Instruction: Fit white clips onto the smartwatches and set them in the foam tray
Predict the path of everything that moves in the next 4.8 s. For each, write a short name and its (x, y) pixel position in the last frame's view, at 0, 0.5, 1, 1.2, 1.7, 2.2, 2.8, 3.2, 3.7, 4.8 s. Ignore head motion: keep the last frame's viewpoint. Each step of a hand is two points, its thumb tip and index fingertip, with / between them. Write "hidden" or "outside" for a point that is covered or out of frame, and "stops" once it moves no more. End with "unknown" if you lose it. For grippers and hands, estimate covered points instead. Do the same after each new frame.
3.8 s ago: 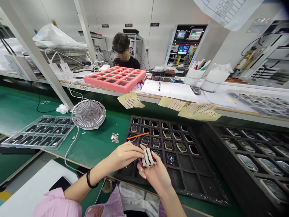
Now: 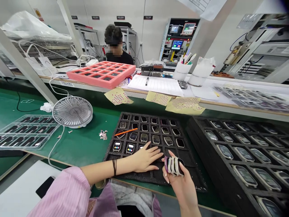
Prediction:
stack of smartwatches: (174, 166) (163, 160) (179, 164) (176, 162) (164, 158) (159, 158) (142, 156) (132, 162) (127, 167) (135, 155)
left hand: (160, 171)/(164, 155) (113, 139)/(116, 137) (158, 168)/(163, 153) (155, 174)/(162, 159) (99, 137)/(102, 136) (104, 139)/(103, 139) (116, 146)/(118, 146) (129, 160)/(131, 163) (125, 165)/(129, 165) (132, 166)/(138, 148)
right hand: (178, 160)/(171, 151) (166, 154)/(160, 147) (185, 158)/(178, 149) (182, 157)/(175, 148) (168, 153)/(164, 145) (162, 152)/(158, 144) (145, 150)/(137, 144) (134, 154)/(127, 159) (129, 157)/(120, 165) (132, 154)/(136, 142)

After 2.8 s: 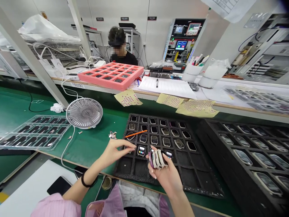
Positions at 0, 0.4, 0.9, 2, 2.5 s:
stack of smartwatches: (158, 159) (150, 166) (146, 170) (151, 158) (147, 155)
left hand: (132, 148)/(132, 149) (148, 164)/(150, 166) (144, 169)/(147, 169) (149, 170)/(153, 151) (146, 161)/(151, 148)
right hand: (162, 153)/(152, 146) (151, 157)/(144, 162) (146, 160)/(137, 168) (147, 157)/(149, 145) (147, 158)/(154, 140)

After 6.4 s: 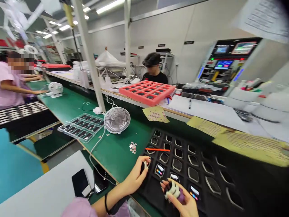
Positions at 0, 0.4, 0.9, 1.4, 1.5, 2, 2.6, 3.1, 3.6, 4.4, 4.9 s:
orange pry tool: (158, 149) (158, 149) (158, 149) (158, 149) (158, 149) (158, 149) (166, 149) (165, 143) (140, 148) (142, 158) (149, 162)
stack of smartwatches: (174, 192) (177, 191) (197, 203) hidden hidden hidden hidden hidden hidden hidden hidden
silver smartwatch: (149, 160) (149, 160) (149, 160) (149, 160) (149, 160) (149, 160) (149, 160) (149, 160) (149, 160) (152, 155) (156, 162)
silver smartwatch: (144, 166) (146, 176) (142, 174) stops
silver smartwatch: hidden hidden hidden (229, 206) (225, 207) (220, 208) stops
left hand: (148, 168)/(150, 160) (145, 177)/(153, 165) (187, 211)/(203, 196) outside/(247, 210) outside/(240, 207) (165, 197)/(175, 185) (162, 152)/(164, 149) (161, 143)/(163, 144) (139, 149)/(140, 150) (141, 159)/(142, 166) (148, 163)/(148, 171)
right hand: (169, 192)/(169, 181) (170, 193)/(170, 180) (189, 200)/(188, 190) outside/(254, 203) (269, 214)/(248, 201) (239, 210)/(232, 201) (228, 215)/(221, 202) (224, 211)/(218, 195) (152, 159)/(149, 154) (152, 148)/(149, 148) (154, 150)/(151, 152)

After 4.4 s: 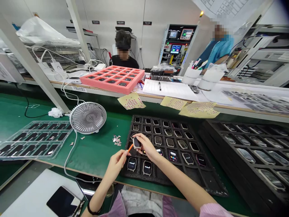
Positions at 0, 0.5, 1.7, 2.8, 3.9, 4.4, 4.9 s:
orange pry tool: (129, 149) (136, 151) (115, 141) (136, 149) (141, 145) (118, 138) (118, 138)
silver smartwatch: (137, 143) (143, 148) (135, 146) (133, 147) stops
silver smartwatch: hidden hidden hidden (146, 148) (153, 148) (151, 144) (147, 149)
left hand: (128, 151)/(130, 157) (136, 152)/(137, 158) (118, 141)/(114, 149) (136, 149)/(135, 156) (145, 147)/(145, 156) (123, 139)/(120, 145) (121, 139)/(119, 140)
right hand: (136, 137)/(133, 138) (138, 138)/(136, 141) (133, 137)/(130, 136) (143, 144)/(142, 143) (149, 139)/(149, 145) (149, 139)/(150, 140) (157, 146)/(156, 144)

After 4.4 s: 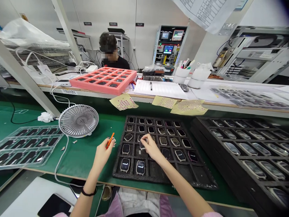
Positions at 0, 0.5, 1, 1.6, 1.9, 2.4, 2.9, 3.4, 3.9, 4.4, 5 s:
orange pry tool: (110, 140) (110, 140) (148, 155) (147, 153) (146, 153) (146, 152) (116, 142) (111, 141) (152, 150) (156, 156) (162, 152)
silver smartwatch: (143, 144) (140, 150) stops
silver smartwatch: hidden hidden (154, 151) (154, 151) (152, 151) (151, 152) (158, 146) (155, 152) stops
left hand: (115, 141)/(112, 148) (113, 141)/(112, 142) (148, 154)/(147, 163) (146, 154)/(146, 164) (145, 153)/(145, 163) (145, 150)/(144, 162) (123, 142)/(119, 149) (115, 141)/(114, 143) (153, 151)/(152, 149) (157, 154)/(156, 154) (161, 153)/(162, 160)
right hand: (141, 140)/(143, 140) (150, 146)/(149, 144) (152, 143)/(151, 146) (150, 142)/(149, 147) (149, 142)/(148, 146) (149, 143)/(145, 143) (155, 141)/(154, 143) (166, 150)/(166, 150) (166, 146)/(164, 144) (166, 145)/(165, 146) (168, 143)/(167, 147)

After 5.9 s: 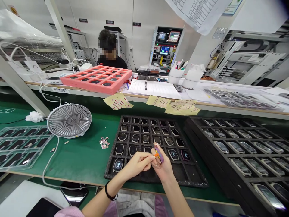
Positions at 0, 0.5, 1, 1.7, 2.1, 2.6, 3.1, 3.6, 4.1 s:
orange pry tool: (155, 156) (146, 152) (104, 144) (117, 177) (114, 173) (115, 170) (115, 170) (109, 171) (96, 163)
purple smartwatch: (159, 154) (153, 156) (159, 151) stops
left hand: (156, 157)/(152, 169) (150, 150)/(146, 158) (107, 145)/(106, 147) (114, 180)/(121, 175) (112, 175)/(118, 169) (114, 174)/(121, 165) (115, 175)/(122, 166) (108, 173)/(114, 169) (96, 165)/(100, 162)
right hand: (157, 146)/(154, 148) (155, 145)/(154, 146) (158, 149)/(156, 148) (138, 184)/(133, 178) (166, 164)/(165, 162) (178, 164)/(176, 164) (185, 161)/(187, 165) (177, 153)/(176, 152) (169, 149)/(167, 151)

